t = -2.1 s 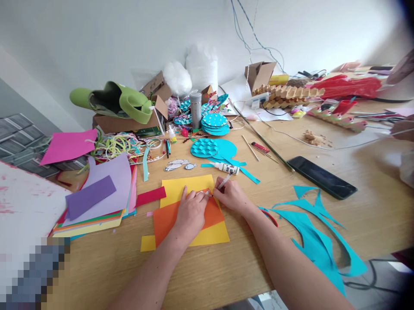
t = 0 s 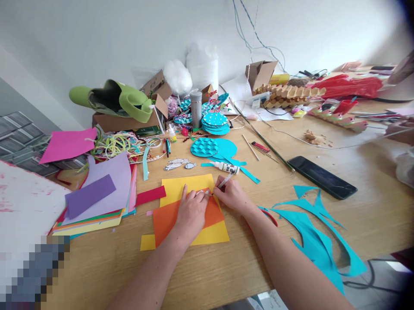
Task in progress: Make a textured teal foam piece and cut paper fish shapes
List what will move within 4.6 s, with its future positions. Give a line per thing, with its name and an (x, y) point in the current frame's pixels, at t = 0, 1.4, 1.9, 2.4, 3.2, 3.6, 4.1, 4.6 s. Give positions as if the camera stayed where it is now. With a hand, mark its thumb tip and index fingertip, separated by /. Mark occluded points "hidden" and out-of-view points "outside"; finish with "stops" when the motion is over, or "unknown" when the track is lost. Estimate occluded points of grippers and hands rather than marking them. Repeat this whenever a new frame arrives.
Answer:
white pen: (224, 182) (201, 179) (199, 181) (198, 182) (196, 185) stops
white paper fish template: (205, 192) (196, 198) stops
left hand: (199, 204)/(210, 194) (215, 217)/(210, 209) (213, 224)/(214, 224) (211, 226)/(215, 223) (211, 227)/(215, 225) (212, 227)/(215, 225) (212, 227)/(215, 224) (212, 225)/(214, 222)
right hand: (216, 189)/(219, 191) (194, 184)/(197, 190) (193, 187)/(196, 192) (190, 188)/(194, 193) (189, 189)/(193, 195) (189, 189)/(193, 195) (189, 191)/(193, 197) (192, 192)/(197, 198)

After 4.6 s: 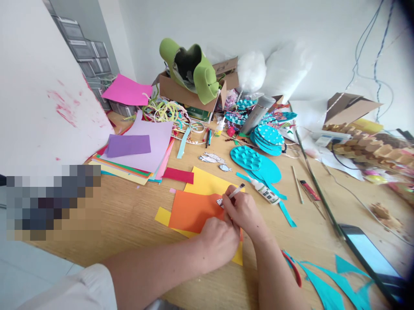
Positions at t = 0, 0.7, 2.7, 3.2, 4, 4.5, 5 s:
white pen: (234, 193) (251, 193) hidden hidden (259, 208) hidden hidden
white paper fish template: (221, 202) (226, 204) (228, 227) (222, 209) (239, 208) (257, 219) (257, 219)
right hand: (225, 196)/(229, 204) (237, 189)/(238, 198) (242, 195)/(234, 182) (229, 213)/(224, 199) (247, 209)/(246, 199) (275, 221)/(264, 211) (256, 209)/(250, 206)

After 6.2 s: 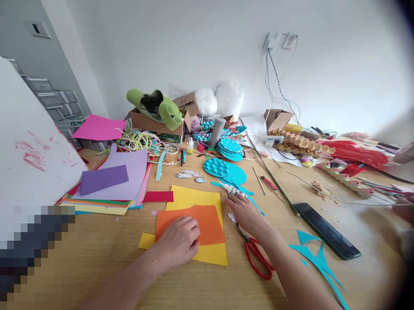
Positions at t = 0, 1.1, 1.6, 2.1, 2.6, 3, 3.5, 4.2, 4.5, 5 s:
white pen: hidden hidden hidden hidden hidden hidden (238, 207) (232, 231) stops
white paper fish template: (232, 218) (234, 218) (199, 180) (200, 181) (192, 165) stops
red-handled scissors: (256, 254) (256, 254) (256, 254) (256, 254) (256, 254) (256, 254) (256, 254) (252, 251) (254, 253) (241, 210)
left hand: (195, 238)/(196, 242) (195, 236)/(194, 242) (195, 235)/(194, 242) (194, 235)/(193, 241) (194, 235)/(194, 240) (195, 235)/(195, 239) (196, 243)/(196, 240) (197, 238)/(196, 241) (196, 240)/(197, 239) (193, 217)/(194, 206)
right hand: (234, 207)/(225, 205) (242, 221)/(234, 216) (201, 179)/(201, 175) (202, 182)/(201, 178) (195, 163)/(193, 160) (193, 164)/(191, 160) (247, 226)/(238, 219) (264, 254)/(250, 242) (258, 253)/(256, 252) (238, 213)/(242, 206)

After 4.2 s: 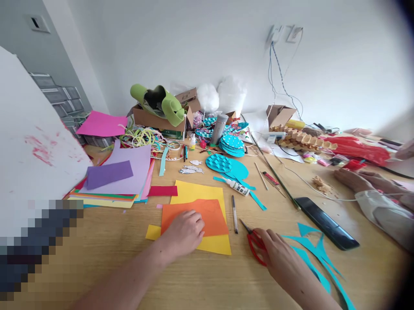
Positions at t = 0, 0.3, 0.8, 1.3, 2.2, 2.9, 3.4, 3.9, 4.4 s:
orange paper sheet: (194, 219) (194, 219) (194, 219) (196, 219) (196, 224) (213, 211) (217, 200) (190, 183) (184, 183)
red-handled scissors: (255, 243) (257, 245) (246, 203) (229, 196) (233, 197) (240, 195) (242, 195) (227, 205) (225, 214)
left hand: (201, 230)/(201, 233) (201, 232)/(202, 231) (197, 210)/(198, 201) (196, 214)/(199, 198) (194, 205)/(196, 205) (205, 196)/(200, 203) (208, 196)/(217, 199) (191, 185)/(188, 178) (183, 181)/(180, 173)
right hand: (266, 245)/(252, 234) (261, 244)/(258, 243) (243, 205)/(245, 199) (222, 194)/(227, 189) (224, 195)/(229, 186) (233, 190)/(236, 178) (237, 189)/(241, 180) (218, 198)/(225, 189) (209, 209)/(219, 213)

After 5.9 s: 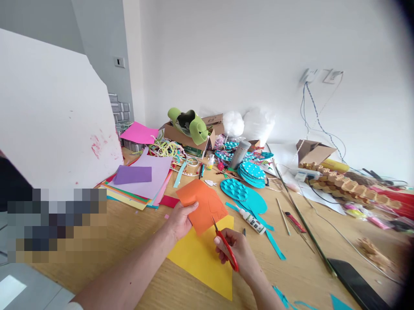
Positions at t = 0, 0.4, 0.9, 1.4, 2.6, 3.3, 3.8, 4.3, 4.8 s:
left hand: (201, 203)/(199, 196) (200, 202)/(198, 196) (201, 203)/(199, 197) (201, 203)/(199, 196) (201, 202)/(201, 199) (204, 204)/(204, 201) (203, 204)/(202, 202) (206, 206)/(205, 203) (204, 205)/(202, 203)

